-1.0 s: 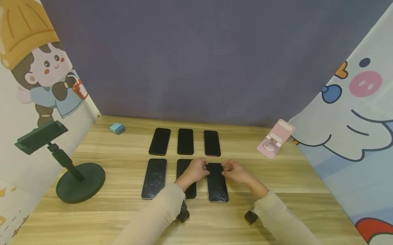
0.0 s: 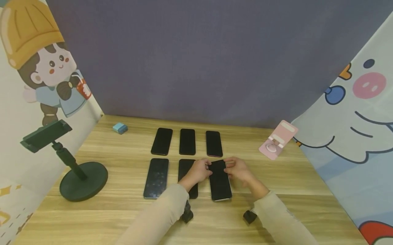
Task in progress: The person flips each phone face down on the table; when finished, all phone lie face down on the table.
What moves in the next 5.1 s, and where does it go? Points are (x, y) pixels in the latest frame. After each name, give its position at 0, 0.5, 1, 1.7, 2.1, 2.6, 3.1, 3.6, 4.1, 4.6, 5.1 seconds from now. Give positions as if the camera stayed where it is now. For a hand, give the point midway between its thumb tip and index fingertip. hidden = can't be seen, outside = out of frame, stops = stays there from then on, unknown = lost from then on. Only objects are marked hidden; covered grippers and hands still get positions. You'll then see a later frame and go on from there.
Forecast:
left hand: (214, 170) (220, 166) (224, 163) (222, 160) (218, 160) (214, 165) (211, 167) (212, 168) (199, 163) (183, 166) (184, 168)
right hand: (226, 167) (229, 163) (228, 161) (222, 162) (220, 167) (221, 169) (222, 170) (223, 169) (208, 164) (193, 168) (193, 166)

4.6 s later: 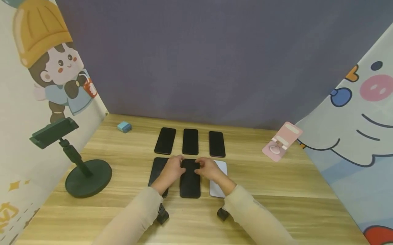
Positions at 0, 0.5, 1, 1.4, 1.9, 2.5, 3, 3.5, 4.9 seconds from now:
left hand: (186, 165) (187, 167) (190, 165) (195, 163) (196, 160) (194, 156) (188, 161) (187, 165) (156, 165)
right hand: (196, 168) (195, 166) (199, 161) (202, 160) (200, 159) (195, 162) (195, 165) (194, 166) (167, 166)

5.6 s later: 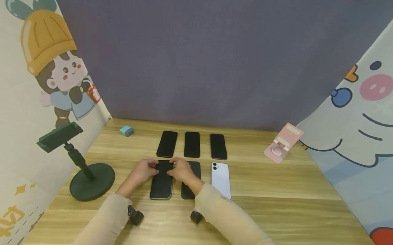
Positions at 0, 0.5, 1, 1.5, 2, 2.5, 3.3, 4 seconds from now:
left hand: (158, 169) (162, 168) (165, 166) (166, 162) (164, 159) (160, 158) (157, 166) (155, 155)
right hand: (168, 168) (171, 164) (171, 160) (170, 159) (167, 160) (165, 164) (166, 168) (168, 159)

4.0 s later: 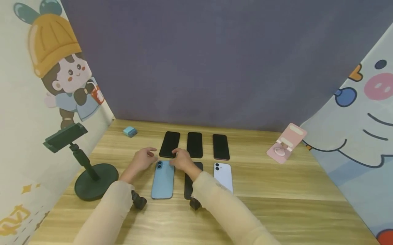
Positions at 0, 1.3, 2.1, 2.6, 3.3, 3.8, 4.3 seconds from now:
left hand: (158, 156) (163, 151) (170, 147) (170, 143) (168, 142) (163, 146) (161, 149)
right hand: (171, 159) (172, 148) (175, 143) (174, 142) (171, 147) (171, 149) (171, 151)

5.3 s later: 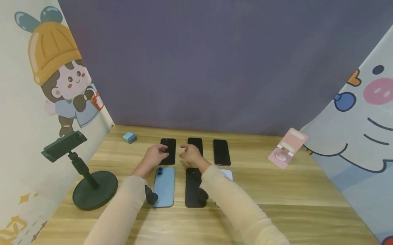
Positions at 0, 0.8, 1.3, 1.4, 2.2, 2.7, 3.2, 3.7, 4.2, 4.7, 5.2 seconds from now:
left hand: (168, 151) (191, 155) (190, 157) (191, 157) (196, 155) (200, 151) (200, 148) (197, 148) (192, 153) (191, 156) (205, 153)
right hand: (181, 151) (201, 154) (201, 156) (201, 156) (203, 149) (203, 147) (202, 148) (199, 152) (200, 157) (199, 157) (211, 156)

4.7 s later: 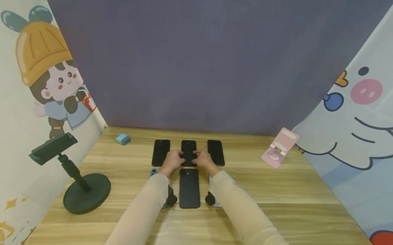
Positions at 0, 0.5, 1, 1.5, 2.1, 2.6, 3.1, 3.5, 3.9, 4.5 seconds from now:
left hand: (185, 157) (200, 153) (214, 157) (213, 160) (214, 160) (219, 158) (221, 153) (219, 151) (215, 151) (212, 158)
right hand: (194, 158) (205, 156) (223, 158) (221, 159) (224, 155) (223, 152) (223, 150) (221, 152) (219, 158) (220, 160)

